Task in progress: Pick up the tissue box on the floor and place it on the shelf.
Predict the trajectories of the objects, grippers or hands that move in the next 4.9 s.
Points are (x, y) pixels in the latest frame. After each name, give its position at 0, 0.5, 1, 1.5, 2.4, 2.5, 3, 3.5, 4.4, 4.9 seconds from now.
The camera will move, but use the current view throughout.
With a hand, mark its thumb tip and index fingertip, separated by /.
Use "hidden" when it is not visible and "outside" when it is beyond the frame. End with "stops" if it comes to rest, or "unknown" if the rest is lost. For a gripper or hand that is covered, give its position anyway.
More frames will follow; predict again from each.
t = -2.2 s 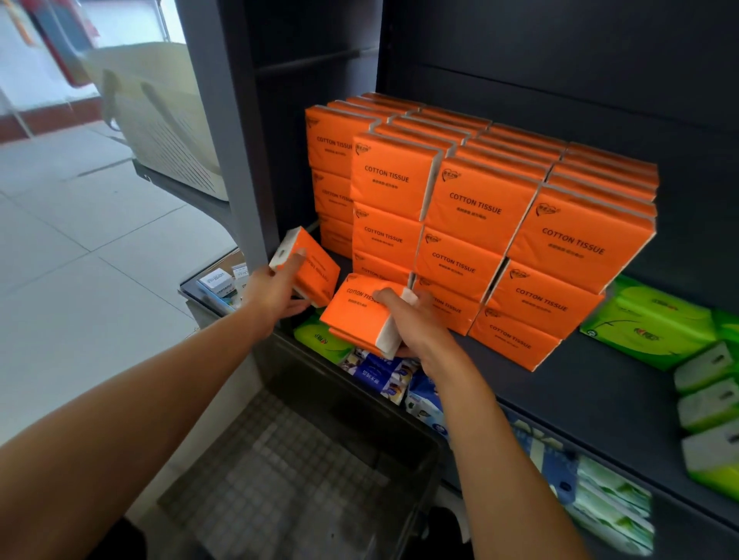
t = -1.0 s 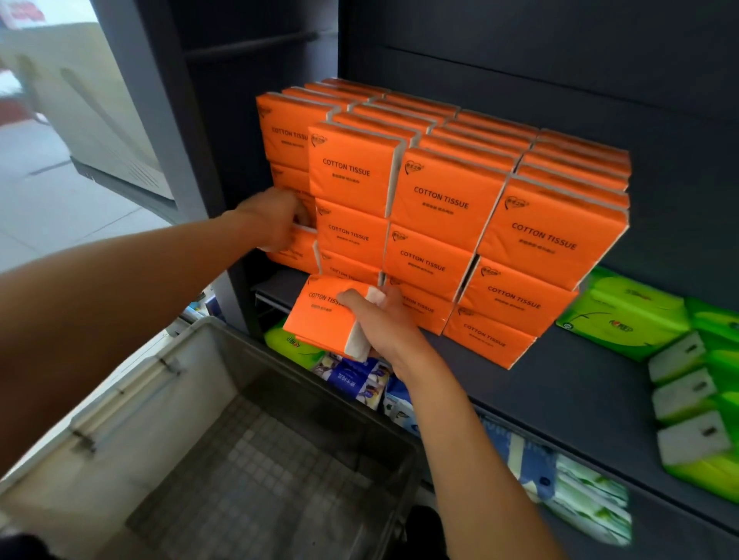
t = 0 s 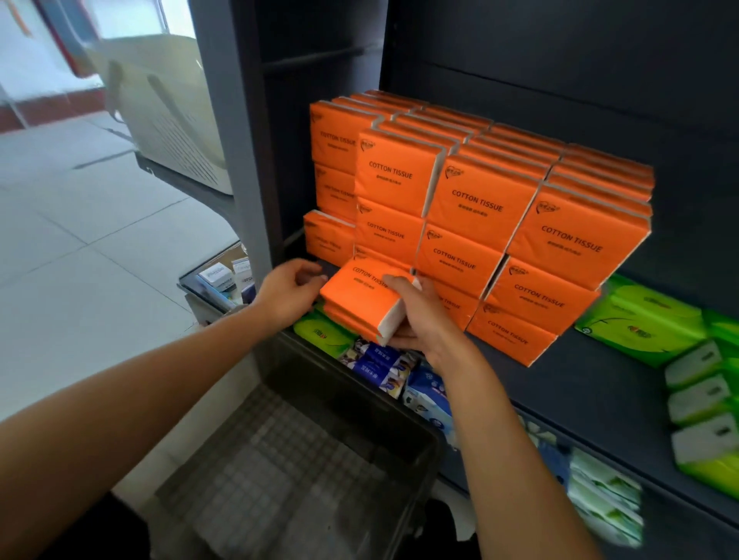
orange cotton tissue pack: (351, 323) (325, 327) (309, 210) (323, 206) (327, 198) (327, 197) (328, 193) (328, 194) (336, 194) (336, 194)
orange cotton tissue pack: (366, 293) (356, 295) (369, 294) (358, 299) (355, 302) (356, 302) (358, 303) (356, 301) (357, 285) (318, 253)
left hand: (322, 277)/(320, 271) (316, 294)/(323, 300) (287, 226)/(282, 215) (303, 223)/(288, 203) (347, 222)/(299, 184) (360, 229)/(297, 184) (353, 221)/(297, 181) (357, 211)/(289, 178) (367, 312)/(334, 252) (344, 277)/(284, 214)
right hand: (383, 276)/(399, 275) (378, 284)/(385, 282) (388, 276)/(398, 269) (371, 276)/(380, 270) (369, 280)/(379, 273) (370, 280)/(380, 273) (372, 281)/(381, 274) (369, 281)/(379, 272) (367, 266)/(383, 259) (355, 235)/(373, 220)

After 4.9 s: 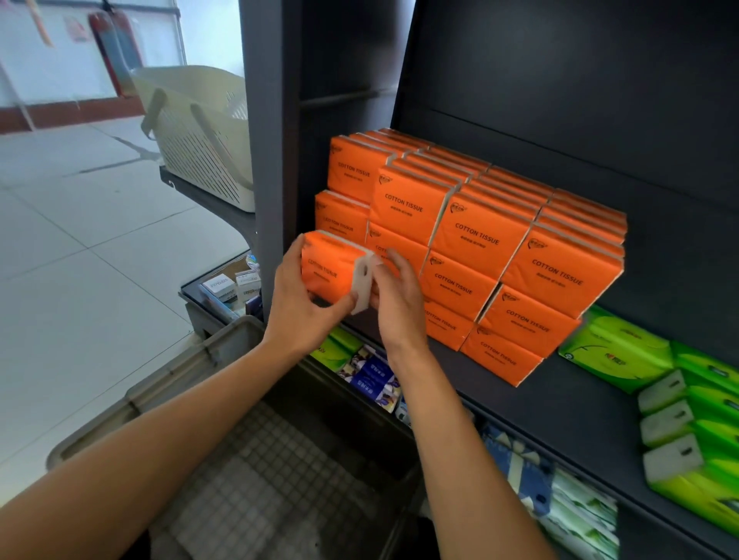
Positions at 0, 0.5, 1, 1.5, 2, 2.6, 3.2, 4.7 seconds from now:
orange cotton tissue pack: (336, 270) (345, 156) (344, 126) (339, 125) (346, 165) (343, 169) (345, 175) (345, 175)
left hand: (358, 293)/(306, 234) (375, 175)/(311, 133) (378, 143)/(314, 103) (370, 142)/(311, 102) (379, 173)/(327, 140) (363, 195)/(323, 154) (359, 201)/(329, 158) (341, 262)/(339, 257)
right hand: (372, 257)/(386, 244) (396, 256)/(398, 243) (383, 262)/(383, 247) (370, 244)/(397, 207) (374, 233)/(409, 202) (378, 239)/(411, 203) (377, 242)/(411, 205) (384, 294)/(392, 272)

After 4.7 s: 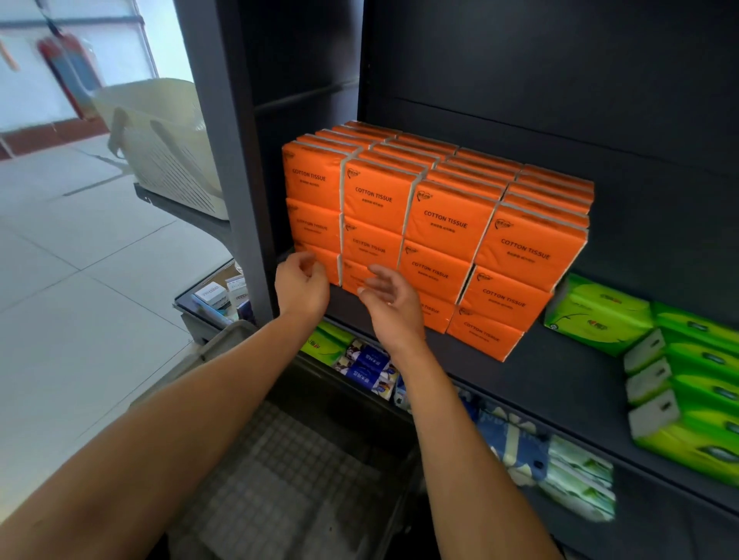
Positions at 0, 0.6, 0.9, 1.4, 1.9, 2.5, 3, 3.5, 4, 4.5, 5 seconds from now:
green tissue pack: hidden hidden hidden hidden outside outside outside outside (674, 531) (610, 374) (591, 343)
left hand: (317, 260)/(316, 256) (475, 333)/(480, 335) (629, 416)/(651, 430) outside outside outside outside outside/(595, 544) (597, 476)/(576, 455) (595, 402)/(569, 378) (576, 400)/(559, 384)
right hand: (359, 288)/(365, 266) (499, 385)/(495, 370) (624, 467)/(617, 448) outside outside outside outside outside (610, 492)/(646, 472) (593, 392)/(594, 323) (602, 358)/(596, 307)

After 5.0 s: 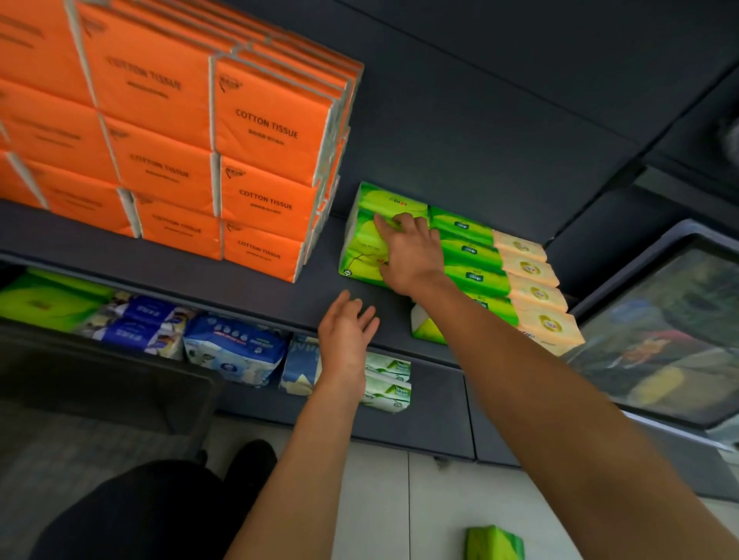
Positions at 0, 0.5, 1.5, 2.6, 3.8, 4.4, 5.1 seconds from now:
green tissue pack: (494, 545) (494, 545) (494, 545) outside outside outside outside
left hand: (358, 306)/(348, 295) (372, 341)/(373, 327) (405, 405)/(417, 402) (415, 519)/(423, 522) (394, 535)/(380, 486) (403, 537)/(385, 499) (388, 537)/(387, 549)
right hand: (387, 263)/(380, 212) (394, 287)/(397, 253) (438, 364)/(440, 329) outside outside outside/(413, 557) outside/(402, 551)

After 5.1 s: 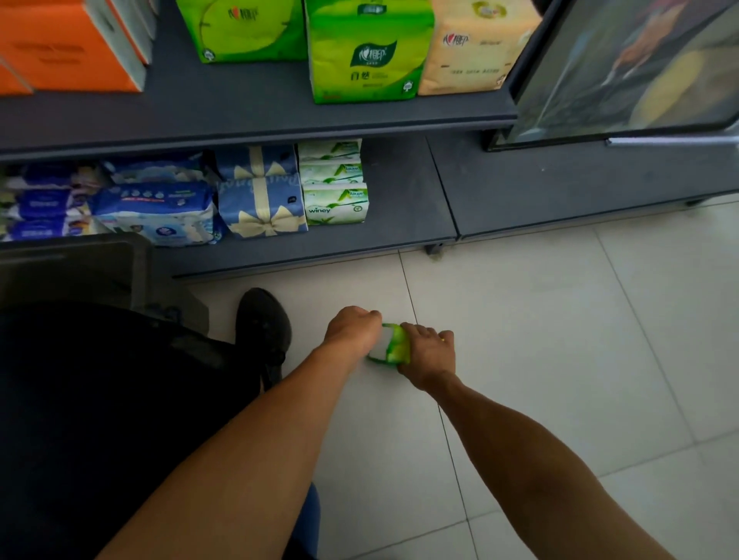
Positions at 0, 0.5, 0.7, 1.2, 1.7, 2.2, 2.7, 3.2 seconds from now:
green tissue pack: (394, 344) (374, 283) (358, 283) (260, 195) (107, 129) outside outside outside
left hand: (372, 315)/(376, 325) (358, 252)/(349, 267) (354, 242)/(345, 249) (343, 220)/(350, 197) (283, 177)/(319, 175) (246, 164)/(291, 158) (263, 169)/(294, 164) (246, 155)/(270, 150)
right hand: (401, 364)/(402, 326) (372, 314)/(358, 265) (368, 303)/(371, 245) (310, 185)/(391, 125) (242, 132)/(245, 62) (189, 66)/outside (235, 55)/outside (240, 74)/(221, 16)

